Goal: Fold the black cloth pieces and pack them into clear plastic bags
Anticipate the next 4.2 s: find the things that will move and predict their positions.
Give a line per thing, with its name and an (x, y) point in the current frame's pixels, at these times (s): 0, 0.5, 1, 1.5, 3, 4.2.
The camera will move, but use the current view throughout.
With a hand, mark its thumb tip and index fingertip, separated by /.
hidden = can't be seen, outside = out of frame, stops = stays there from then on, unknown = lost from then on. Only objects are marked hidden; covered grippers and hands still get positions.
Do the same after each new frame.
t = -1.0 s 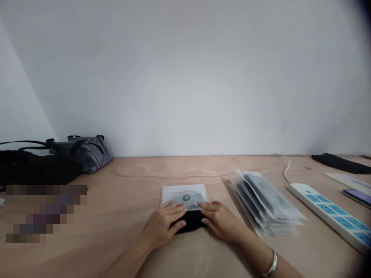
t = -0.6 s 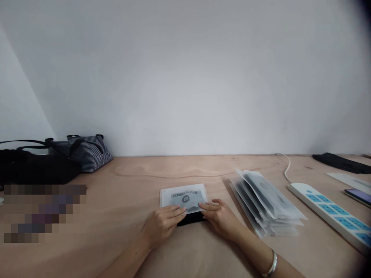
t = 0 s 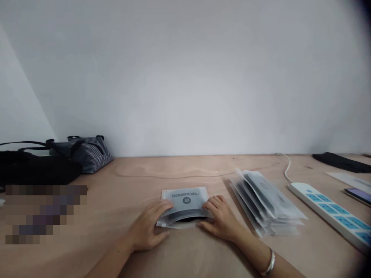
frosted plastic zip bag with logo: (185, 206) (185, 204) (188, 209) (188, 209) (270, 191) (270, 191)
left hand: (166, 229)/(174, 208) (158, 223)/(160, 232) (161, 224)/(159, 236) (190, 230)/(189, 200) (175, 209)/(173, 192) unknown
right hand: (201, 222)/(203, 211) (161, 228)/(161, 228) (218, 226)/(218, 233) (199, 234)/(190, 206) (206, 198)/(206, 184) (200, 209)/(200, 195)

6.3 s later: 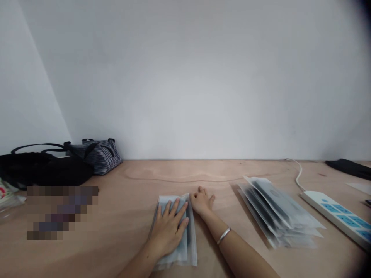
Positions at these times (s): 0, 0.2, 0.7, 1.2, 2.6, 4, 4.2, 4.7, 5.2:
frosted plastic zip bag with logo: (177, 231) (177, 232) (177, 231) (177, 233) (177, 231) (128, 231) stops
black cloth piece: (180, 229) (180, 229) (180, 229) (180, 229) (203, 215) (216, 200) (217, 200) (214, 202) (207, 202)
right hand: (193, 193)/(193, 196) (193, 196)/(193, 198) (196, 218)/(196, 211) (193, 218)/(192, 225) (206, 207)/(207, 204) (226, 202)/(231, 200) (227, 202)/(230, 198) (186, 199)/(186, 195) (213, 203)/(212, 194)

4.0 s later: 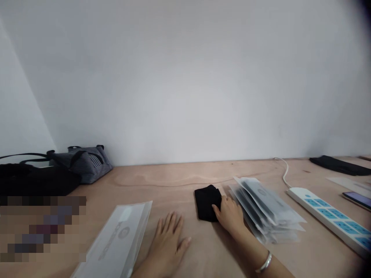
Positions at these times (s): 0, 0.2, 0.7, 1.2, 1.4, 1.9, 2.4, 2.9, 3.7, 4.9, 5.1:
black cloth piece: (208, 203) (209, 203) (204, 205) (198, 205) (199, 206) (199, 204) (192, 205) (187, 205) (189, 205) (195, 234) (195, 234)
left hand: (191, 237)/(184, 217) (184, 233)/(176, 216) (173, 230)/(165, 216) (174, 230)/(163, 215) (179, 229)/(177, 209) (191, 220)/(185, 201) (178, 209)/(173, 193) (174, 208)/(166, 197) (159, 212)/(163, 211) unknown
right hand: (217, 204)/(222, 202) (218, 204)/(221, 200) (177, 204)/(177, 200) (204, 206)/(204, 197) stops

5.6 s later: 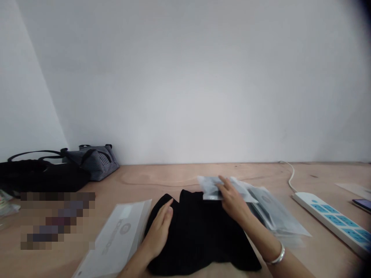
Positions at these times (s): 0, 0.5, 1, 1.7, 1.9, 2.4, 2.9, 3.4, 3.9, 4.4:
frosted plastic zip bag with logo: (226, 189) (178, 241) (178, 242) (178, 240) (177, 241) (178, 242) (178, 239) (178, 242) (178, 242) (132, 233)
black cloth piece: (226, 190) (180, 239) (180, 240) (180, 239) (180, 239) (180, 239) (184, 235) (212, 203) (212, 206) (214, 205)
left hand: (170, 209)/(172, 201) (181, 221)/(182, 210) (195, 235)/(188, 210) (191, 229)/(188, 210) stops
right hand: (228, 196)/(217, 187) (198, 229)/(190, 213) (205, 220)/(205, 210) (190, 209)/(192, 216) (193, 225)/(197, 233) (199, 254)/(203, 261) (185, 221)/(187, 226) (221, 196)/(222, 194) (202, 215)/(203, 201) (203, 215)/(203, 201)

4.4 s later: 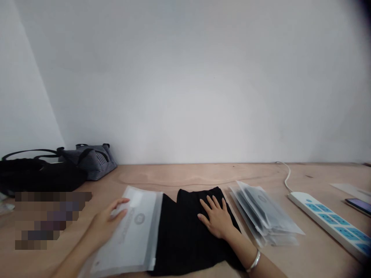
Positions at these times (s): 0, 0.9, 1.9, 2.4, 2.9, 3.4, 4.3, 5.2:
frosted plastic zip bag with logo: (129, 232) (107, 236) stops
black cloth piece: (210, 205) (210, 205) (209, 199) (202, 206) (202, 206) (197, 206) (191, 207) (198, 229)
left hand: (126, 209)/(127, 201) (171, 227)/(165, 208) (186, 241)/(174, 212) unknown
right hand: (200, 214)/(200, 201) (204, 208)/(204, 197) (208, 194)/(207, 186) (204, 205)/(205, 196) (208, 209)/(207, 199) (208, 209)/(207, 199) (215, 199)/(206, 193) (223, 232)/(221, 230)

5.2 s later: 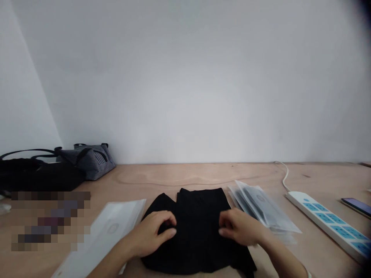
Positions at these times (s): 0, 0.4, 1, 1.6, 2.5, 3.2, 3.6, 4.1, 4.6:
frosted zip bag containing black cloth: (265, 206) (265, 206) (265, 206) (265, 206) (264, 205) (176, 239) stops
left hand: (173, 231)/(177, 227) (187, 243)/(187, 219) (186, 240)/(186, 217) (187, 240)/(185, 218) (186, 240)/(185, 217) (182, 221)/(183, 208) (196, 236)/(191, 212) (189, 229)/(188, 211) (189, 230)/(187, 213)
right hand: (221, 232)/(219, 229) (203, 213)/(199, 209) (204, 191)/(205, 187) (189, 213)/(190, 198) (246, 192)/(242, 186) (203, 228)/(192, 210) (203, 227)/(202, 212) (190, 199)/(190, 205) (193, 234)/(193, 239)

